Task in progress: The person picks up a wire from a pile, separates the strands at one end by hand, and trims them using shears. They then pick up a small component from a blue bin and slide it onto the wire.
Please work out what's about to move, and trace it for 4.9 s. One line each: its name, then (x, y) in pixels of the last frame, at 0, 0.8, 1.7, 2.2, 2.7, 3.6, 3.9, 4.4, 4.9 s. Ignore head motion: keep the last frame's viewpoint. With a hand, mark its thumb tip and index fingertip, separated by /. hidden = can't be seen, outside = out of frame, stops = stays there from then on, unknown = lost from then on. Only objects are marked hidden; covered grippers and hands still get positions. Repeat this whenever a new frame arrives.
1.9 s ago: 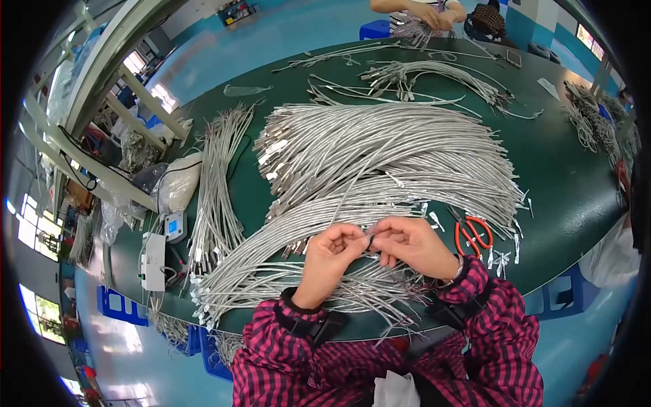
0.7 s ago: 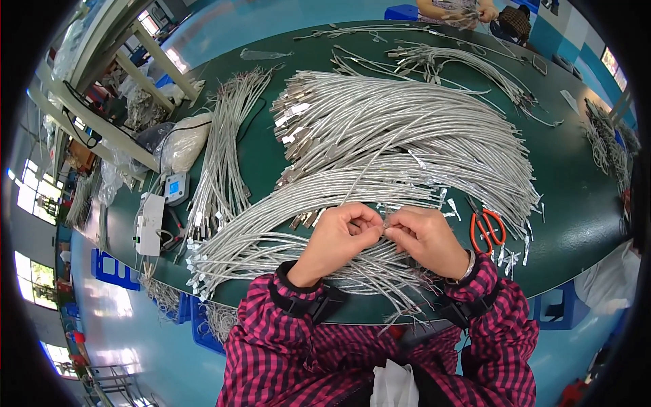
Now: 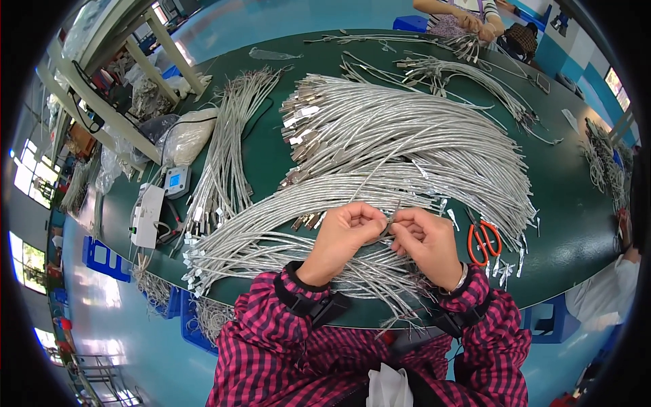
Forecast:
right hand: (397, 228)/(396, 223) (402, 224)/(397, 221) (404, 224)/(404, 222) (401, 224)/(403, 220) (403, 222)/(404, 217) (402, 227)/(403, 217) (406, 221)/(405, 217) stops

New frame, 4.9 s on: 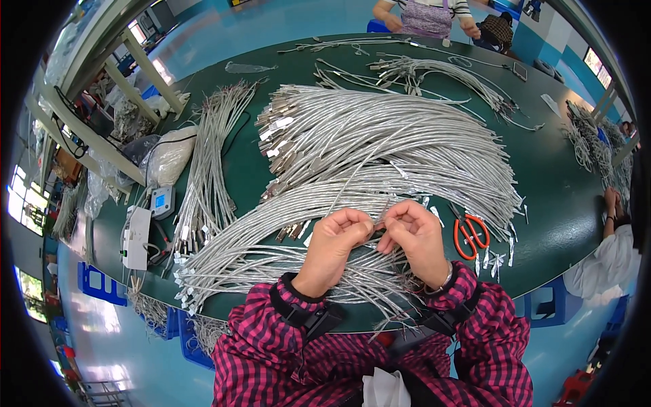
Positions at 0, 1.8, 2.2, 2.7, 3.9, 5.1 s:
silver braided cable: (345, 185) (359, 220) (359, 221) (360, 220) (359, 219) (351, 197)
left hand: (368, 228)/(371, 224) (355, 225)/(353, 221) (354, 225)/(352, 221) unknown
right hand: (388, 222)/(386, 221) (370, 217)/(370, 217) (369, 217)/(371, 219) (367, 217)/(369, 217) (370, 224)/(373, 223) (392, 202)/(386, 180)

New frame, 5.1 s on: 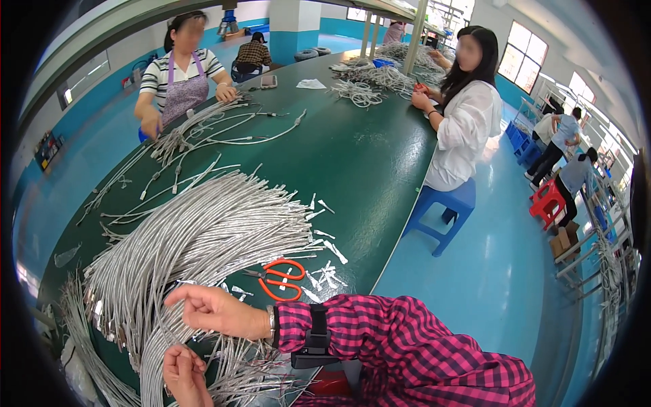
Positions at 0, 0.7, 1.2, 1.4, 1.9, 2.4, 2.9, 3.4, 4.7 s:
silver braided cable: (171, 334) (172, 342) (156, 326) (156, 322) (156, 323) (158, 324) (163, 320) (173, 348) (163, 338)
orange-handled shears: (277, 278) (277, 278) (277, 278) (277, 278) (277, 278) (277, 278) (277, 278) (277, 278) (259, 276)
left hand: (182, 353)/(187, 352) (176, 356)/(175, 353) (185, 350)/(184, 340) (182, 350)/(176, 340) (186, 353)/(179, 347) (185, 355)/(181, 354) (181, 355)/(179, 348) (183, 354)/(181, 343) (165, 349)/(164, 338)
right hand: (186, 322)/(170, 308) (182, 327)/(177, 322) (184, 342)/(180, 342) (186, 340)/(187, 343) (190, 349)/(193, 350) (194, 353)/(196, 352) (189, 350)/(192, 354) (182, 344)/(184, 342) (266, 284)/(263, 263)

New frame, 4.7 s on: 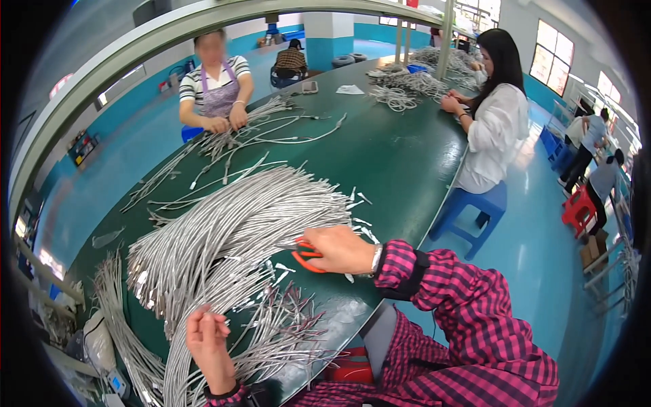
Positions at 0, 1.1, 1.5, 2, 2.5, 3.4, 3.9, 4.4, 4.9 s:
silver braided cable: (207, 305) (203, 280) (205, 278) (205, 278) (205, 279) (205, 280) (204, 282) (202, 279) (204, 276)
orange-handled shears: (305, 254) (238, 306) (237, 306) (238, 306) (238, 309) (243, 309) (242, 310) (237, 315) (238, 314)
left hand: (208, 315)/(208, 306) (209, 315)/(207, 304) (217, 313)/(213, 302) (219, 314)/(214, 303) (221, 315)/(216, 304) (225, 315)/(221, 305) (228, 313)/(220, 305) (220, 313)/(207, 307) (220, 314)/(208, 309)
right hand: (310, 262)/(309, 244) (245, 307)/(238, 289) (247, 307)/(242, 291) (248, 306)/(246, 290) (244, 309)/(246, 294) (242, 308)/(251, 302) (239, 313)/(249, 311) (234, 317)/(242, 309) (234, 318)/(243, 312)

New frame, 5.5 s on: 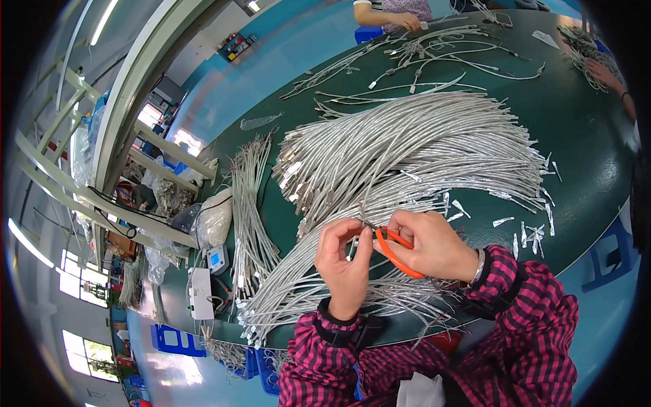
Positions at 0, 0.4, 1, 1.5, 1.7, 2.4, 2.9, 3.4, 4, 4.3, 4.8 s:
right hand: (383, 245)/(397, 238) (383, 246)/(397, 238) (380, 247)/(396, 244) (379, 247)/(395, 245) (380, 241)/(395, 243) (378, 249)/(393, 248) (377, 248)/(393, 246) (375, 249)/(390, 254) (374, 249)/(389, 248) (374, 248)/(388, 258) (375, 245)/(387, 258)

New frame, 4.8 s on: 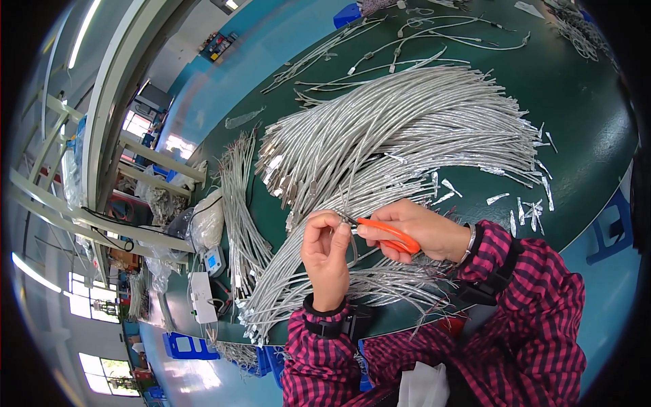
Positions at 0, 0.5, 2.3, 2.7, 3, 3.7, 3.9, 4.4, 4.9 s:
silver braided cable: (351, 183) (351, 183) (351, 179) (346, 183) (343, 191) (338, 209) (339, 206) (345, 194) (346, 192)
orange-handled shears: (378, 229) (378, 230) hidden hidden hidden hidden hidden hidden (421, 198)
left hand: (347, 227)/(340, 224) (336, 227)/(322, 223) (382, 228)/(378, 220) (374, 227)/(370, 220) (375, 228)/(379, 227) (385, 245)/(397, 240) (385, 238)/(391, 231) (369, 229)/(370, 225) (360, 223)/(365, 222)
right hand: (362, 233)/(377, 246) (363, 228)/(381, 239) (380, 214)/(381, 213) (378, 218)/(377, 218) (383, 212)/(381, 215) (377, 225)/(375, 230) (380, 215)/(379, 220) (385, 212)/(383, 214) (376, 227)/(374, 230)

